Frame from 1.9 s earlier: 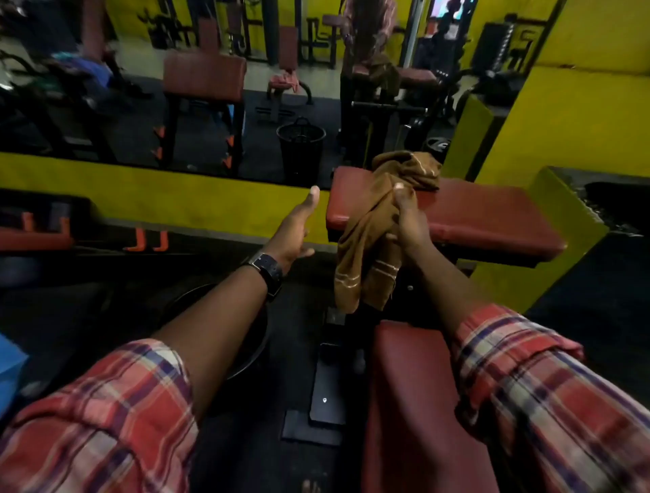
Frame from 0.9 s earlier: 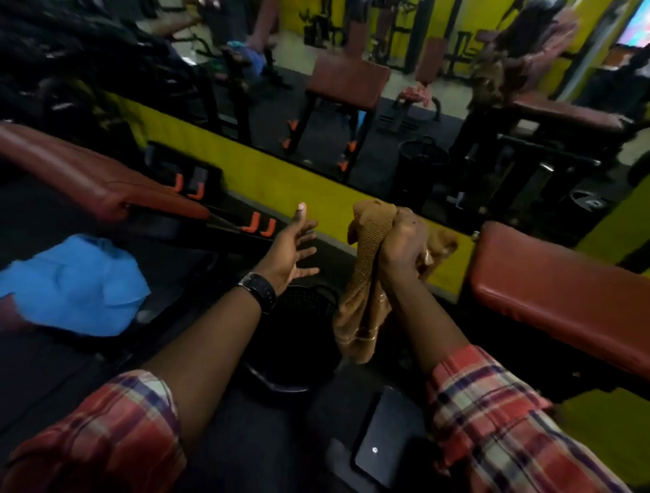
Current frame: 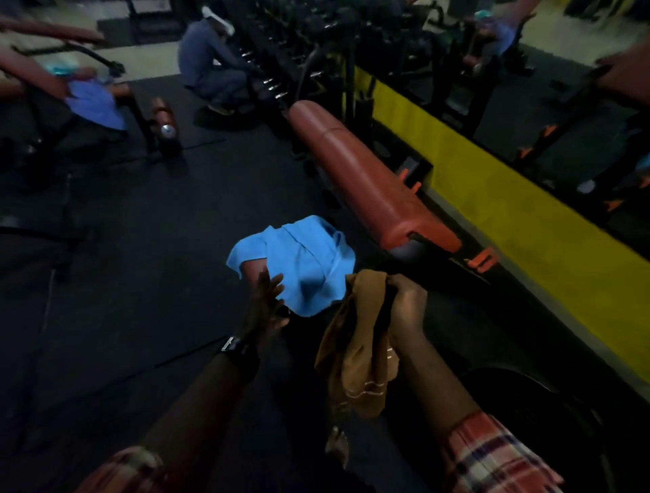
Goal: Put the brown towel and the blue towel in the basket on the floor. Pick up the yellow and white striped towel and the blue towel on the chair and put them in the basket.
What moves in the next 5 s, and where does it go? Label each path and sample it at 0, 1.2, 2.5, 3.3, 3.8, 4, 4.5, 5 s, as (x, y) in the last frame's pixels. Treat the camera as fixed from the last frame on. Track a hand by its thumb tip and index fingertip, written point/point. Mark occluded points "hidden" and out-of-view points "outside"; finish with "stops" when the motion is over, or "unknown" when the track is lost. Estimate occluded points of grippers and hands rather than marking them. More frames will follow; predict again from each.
brown towel: (360, 341) (329, 314) (625, 430) (537, 477) (491, 466) (491, 466) hidden hidden
bright sky-blue towel: (300, 260) (300, 257) (618, 355) (521, 416) (470, 425) (470, 425) hidden hidden
left hand: (271, 274)/(286, 275) (299, 245)/(296, 262) outside outside/(634, 400) (595, 342)/(573, 360) (512, 296)/(502, 311) (162, 232)/(200, 238) outside
right hand: (386, 279)/(374, 279) (332, 255)/(324, 252) outside outside/(648, 480) (624, 427)/(614, 418) (562, 358)/(553, 349) (240, 261)/(249, 249) (7, 226)/(19, 220)

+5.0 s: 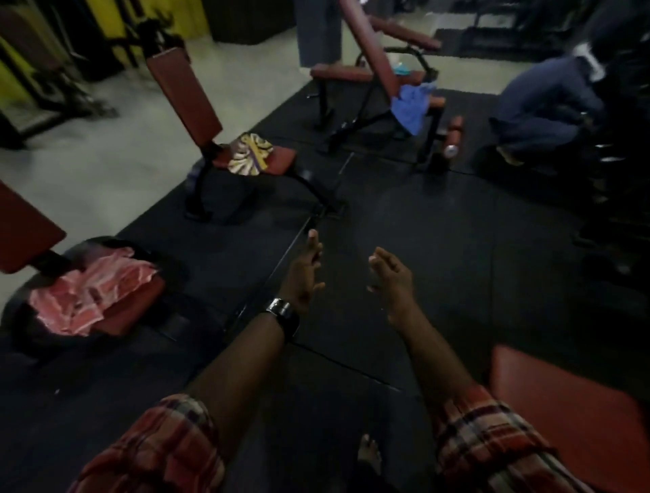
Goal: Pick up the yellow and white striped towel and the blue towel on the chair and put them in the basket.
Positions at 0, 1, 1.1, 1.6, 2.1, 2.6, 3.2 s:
yellow, white and purple striped towel: (250, 153) (250, 153) (250, 153) (250, 153) (252, 150) (252, 157) (287, 94)
left hand: (313, 232)/(323, 240) (284, 105)/(290, 118) (281, 103)/(287, 116) (265, 97)/(269, 109) (256, 128)/(257, 134) (263, 136)/(261, 142) (309, 56)/(309, 53)
right hand: (370, 257)/(373, 249) (317, 110)/(319, 112) (312, 108)/(313, 110) (290, 99)/(289, 100) (274, 115)/(274, 118) (277, 121)/(274, 118) (308, 80)/(312, 79)

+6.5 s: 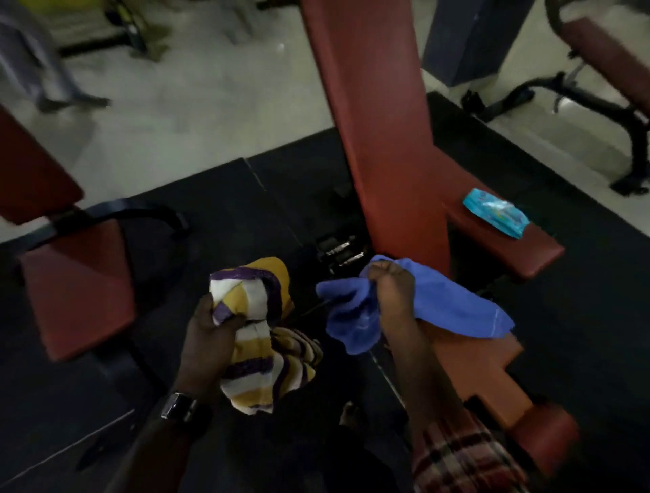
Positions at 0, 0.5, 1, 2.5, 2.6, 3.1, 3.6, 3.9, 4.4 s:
yellow, white and purple striped towel: (259, 330) outside outside hidden hidden hidden hidden hidden hidden
periwinkle blue towel: (411, 300) (3, 487) outside hidden hidden hidden hidden hidden hidden
left hand: (246, 314)/(238, 289) outside unknown
right hand: (366, 272)/(367, 269) (16, 349)/outside outside unknown

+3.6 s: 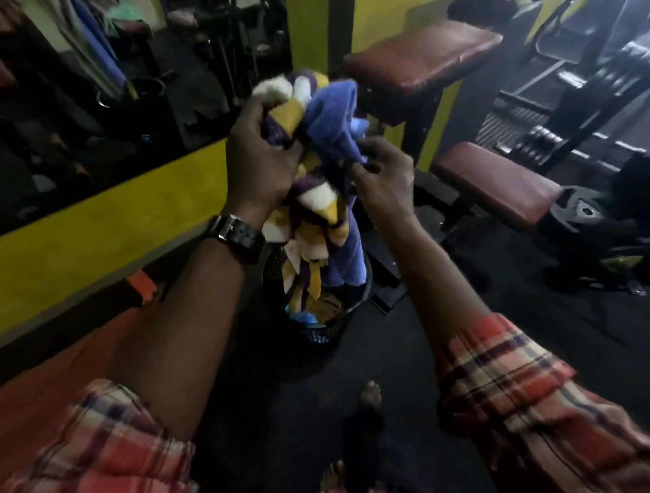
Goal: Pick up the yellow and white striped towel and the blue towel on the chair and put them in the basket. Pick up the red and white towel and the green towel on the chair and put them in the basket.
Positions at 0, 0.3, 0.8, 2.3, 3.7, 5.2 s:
yellow, white and purple striped towel: (305, 198) (301, 231) (313, 251) hidden hidden hidden
periwinkle blue towel: (341, 183) (338, 230) (333, 235) hidden hidden hidden
left hand: (303, 135)/(286, 101) (300, 223)/(297, 204) (330, 205)/(332, 197) unknown
right hand: (348, 167)/(345, 153) (335, 215)/(331, 210) (352, 200)/(349, 198) unknown

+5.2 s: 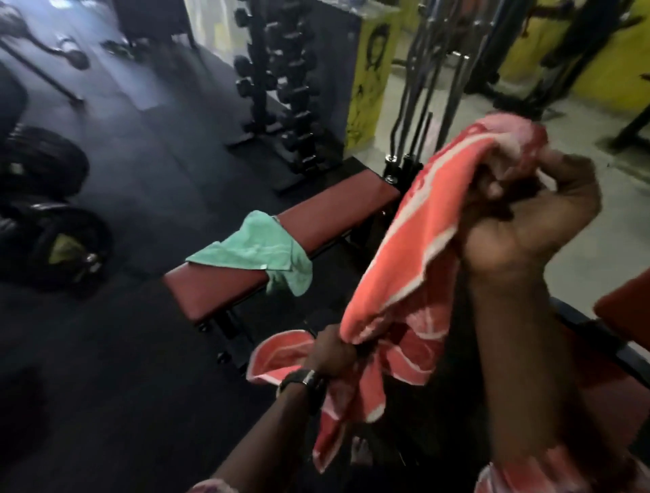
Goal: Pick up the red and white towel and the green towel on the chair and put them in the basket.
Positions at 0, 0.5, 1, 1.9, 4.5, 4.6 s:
red and white towel: (406, 290) (229, 290) (167, 269) (137, 265) hidden hidden
left hand: (366, 343)/(361, 340) (238, 225)/(202, 211) (145, 244)/(115, 195) (133, 223)/(122, 213) unknown

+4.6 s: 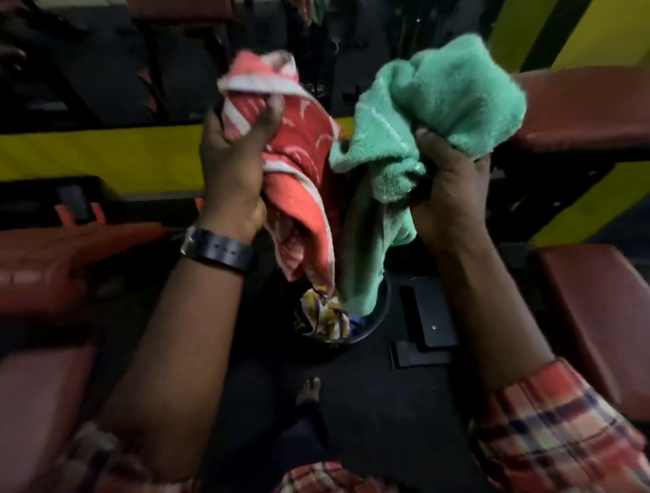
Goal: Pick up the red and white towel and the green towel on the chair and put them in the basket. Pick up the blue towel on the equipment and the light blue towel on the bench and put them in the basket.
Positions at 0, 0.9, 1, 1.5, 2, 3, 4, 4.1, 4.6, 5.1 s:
red and white towel: (289, 163) (323, 312) (323, 312) (323, 312) hidden hidden hidden hidden hidden hidden
green towel: (411, 147) (348, 297) (348, 297) (348, 297) hidden hidden hidden hidden hidden hidden
left hand: (277, 108)/(254, 100) (325, 212)/(331, 209) (349, 214)/(354, 210) outside outside unknown
right hand: (410, 139)/(430, 123) (366, 227)/(363, 220) (387, 231)/(384, 222) outside unknown

